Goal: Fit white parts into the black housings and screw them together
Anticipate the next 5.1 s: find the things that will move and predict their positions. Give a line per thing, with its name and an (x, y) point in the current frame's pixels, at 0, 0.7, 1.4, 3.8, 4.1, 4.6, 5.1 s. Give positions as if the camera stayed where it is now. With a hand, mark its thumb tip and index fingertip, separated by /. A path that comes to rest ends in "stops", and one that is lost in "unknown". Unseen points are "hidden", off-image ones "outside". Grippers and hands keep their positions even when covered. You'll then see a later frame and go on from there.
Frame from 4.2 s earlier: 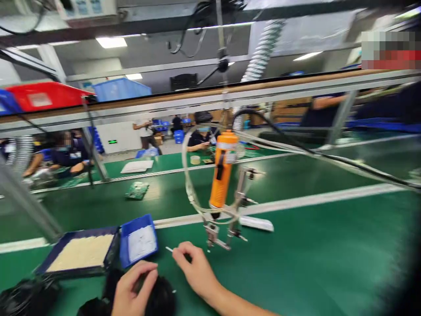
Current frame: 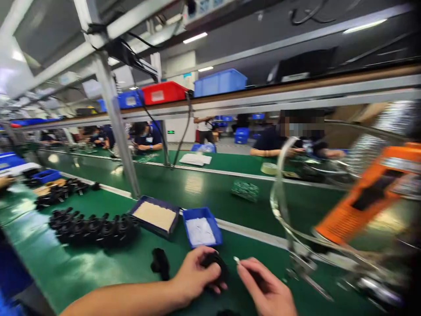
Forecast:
black plastic housing: (214, 268) (222, 267) (226, 274) hidden hidden (229, 281) (229, 281)
small white pin: (237, 260) (227, 270) (230, 278) hidden hidden hidden hidden
left hand: (221, 265)/(221, 255) (220, 265)/(223, 254) (225, 287)/(226, 268) (170, 211)/(167, 209) (189, 212)/(189, 209) (216, 247)/(218, 234) (216, 248)/(217, 232)
right hand: (243, 274)/(241, 276) (230, 272)/(228, 285) (234, 282)/(234, 297) (204, 232)/(201, 233) (205, 230)/(200, 233) (225, 252)/(220, 254) (228, 251)/(219, 255)

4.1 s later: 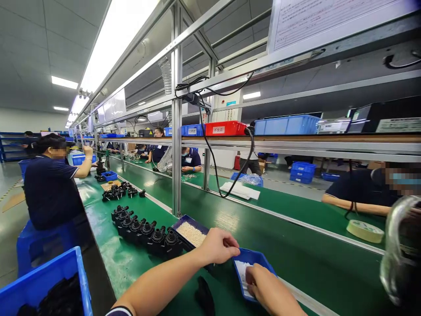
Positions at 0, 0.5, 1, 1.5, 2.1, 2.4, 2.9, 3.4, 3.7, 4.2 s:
black plastic housing: (205, 296) (205, 296) (205, 296) hidden hidden hidden hidden hidden (210, 312) outside
left hand: (239, 253)/(239, 250) (285, 315)/(286, 298) (285, 315)/(285, 294) outside/(305, 310) outside (268, 315)/(306, 315) (272, 315)/(307, 310) outside/(306, 312) (209, 308)/(213, 292) outside
right hand: (257, 286)/(250, 286) outside outside outside outside outside outside outside outside outside

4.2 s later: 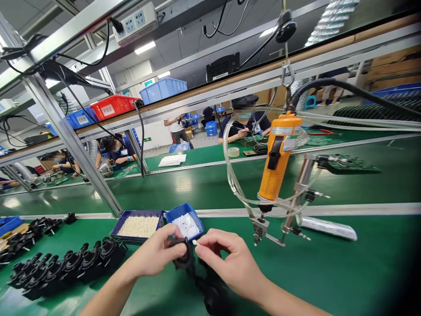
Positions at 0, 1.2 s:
black plastic housing: (184, 255) (191, 239)
left hand: (190, 251)/(183, 249) (198, 263)/(190, 231)
right hand: (196, 246)/(196, 255) (204, 244)/(207, 261)

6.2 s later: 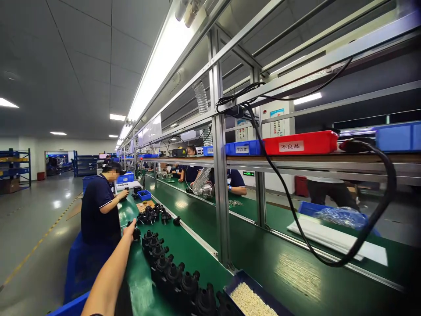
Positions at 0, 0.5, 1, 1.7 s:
row of black pump housings: (174, 276) (174, 276) (173, 276) outside

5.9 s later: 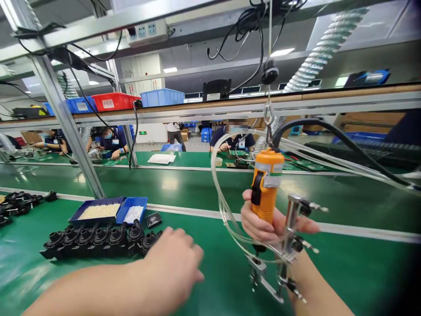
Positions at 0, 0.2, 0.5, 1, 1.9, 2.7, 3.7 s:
orange electric screwdriver: (266, 189) (268, 181) (271, 175) (286, 173) (260, 174) (337, 180) (244, 181)
assembled black pump housing: (151, 243) (174, 250) (202, 251) (219, 250) stops
left hand: (199, 286)/(191, 270) (177, 274)/(171, 241) (198, 265)/(208, 243) (224, 265)/(218, 242) (225, 268)/(216, 248) (226, 269)/(215, 236) (227, 267)/(221, 239)
right hand: (261, 195)/(229, 195) (263, 202)/(236, 185) (249, 190)/(249, 169) (244, 189)/(258, 170) (221, 194)/(235, 183) (287, 193)/(303, 173) (207, 205)/(222, 189)

